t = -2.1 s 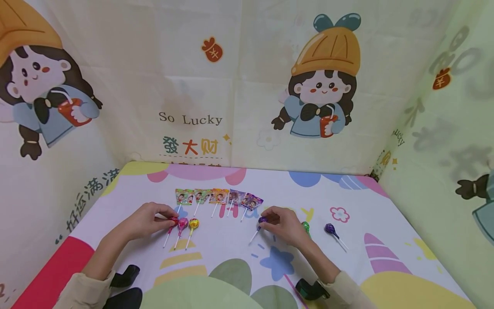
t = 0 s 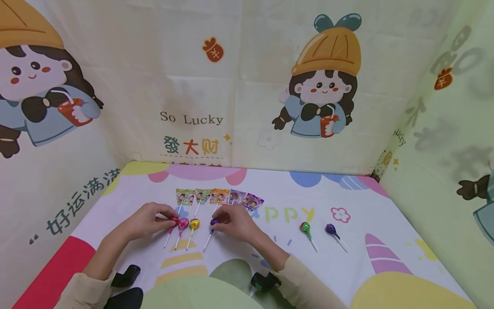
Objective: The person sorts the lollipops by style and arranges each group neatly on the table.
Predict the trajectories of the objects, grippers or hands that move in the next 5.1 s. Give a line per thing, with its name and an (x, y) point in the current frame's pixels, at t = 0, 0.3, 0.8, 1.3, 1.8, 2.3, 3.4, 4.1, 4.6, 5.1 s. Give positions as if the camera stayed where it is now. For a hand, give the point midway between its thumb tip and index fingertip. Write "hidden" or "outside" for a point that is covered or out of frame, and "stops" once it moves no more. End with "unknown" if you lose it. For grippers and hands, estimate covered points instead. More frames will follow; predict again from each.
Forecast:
purple round lollipop: (214, 226) (208, 227) stops
right hand: (210, 225) (206, 226) (201, 226) (201, 226) (203, 225) (217, 228) (247, 233) (267, 232) (287, 227) (301, 227)

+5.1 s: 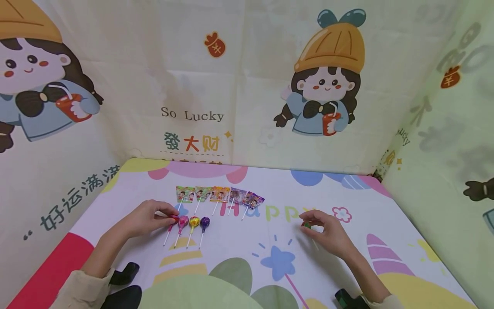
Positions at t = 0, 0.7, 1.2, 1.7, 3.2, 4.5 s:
green round lollipop: (307, 227) (308, 228) (306, 229) (299, 224) (266, 217) (238, 219)
right hand: (302, 227) (306, 227) (303, 229) (296, 225) (261, 217) (232, 220)

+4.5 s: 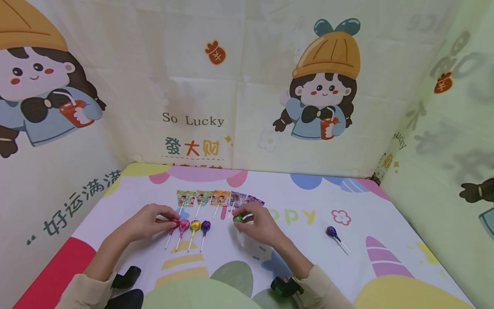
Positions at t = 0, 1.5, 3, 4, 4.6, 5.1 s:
green round lollipop: (239, 222) (217, 228) stops
right hand: (233, 223) (212, 229) (229, 228) (249, 229) (264, 230) (275, 229)

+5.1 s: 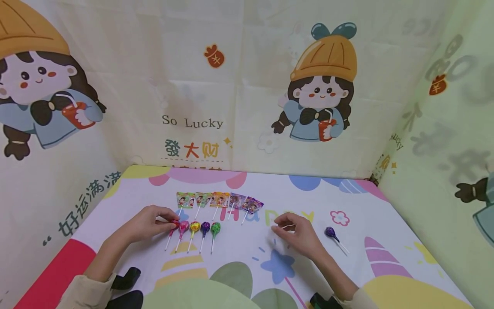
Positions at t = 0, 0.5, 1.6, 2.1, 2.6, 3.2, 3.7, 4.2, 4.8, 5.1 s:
purple round lollipop: (331, 234) (331, 234) (331, 234) (331, 234) (330, 231) (329, 231) (319, 225) (307, 223) (293, 221) (286, 220)
right hand: (274, 229) (288, 228) (321, 225) (326, 228) (328, 235) (327, 234) (318, 227) (305, 223) (290, 221) (282, 220)

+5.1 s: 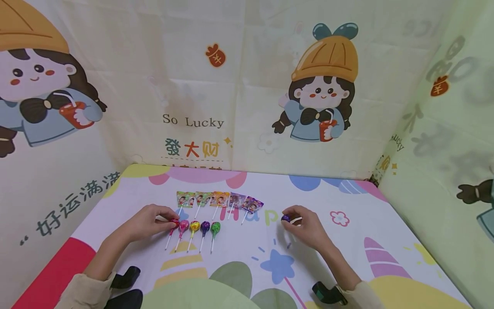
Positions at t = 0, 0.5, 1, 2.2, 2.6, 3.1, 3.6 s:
purple round lollipop: (286, 221) (276, 220) (265, 220) (235, 227) (229, 229) stops
right hand: (283, 221) (271, 220) (261, 220) (230, 228) (224, 230) stops

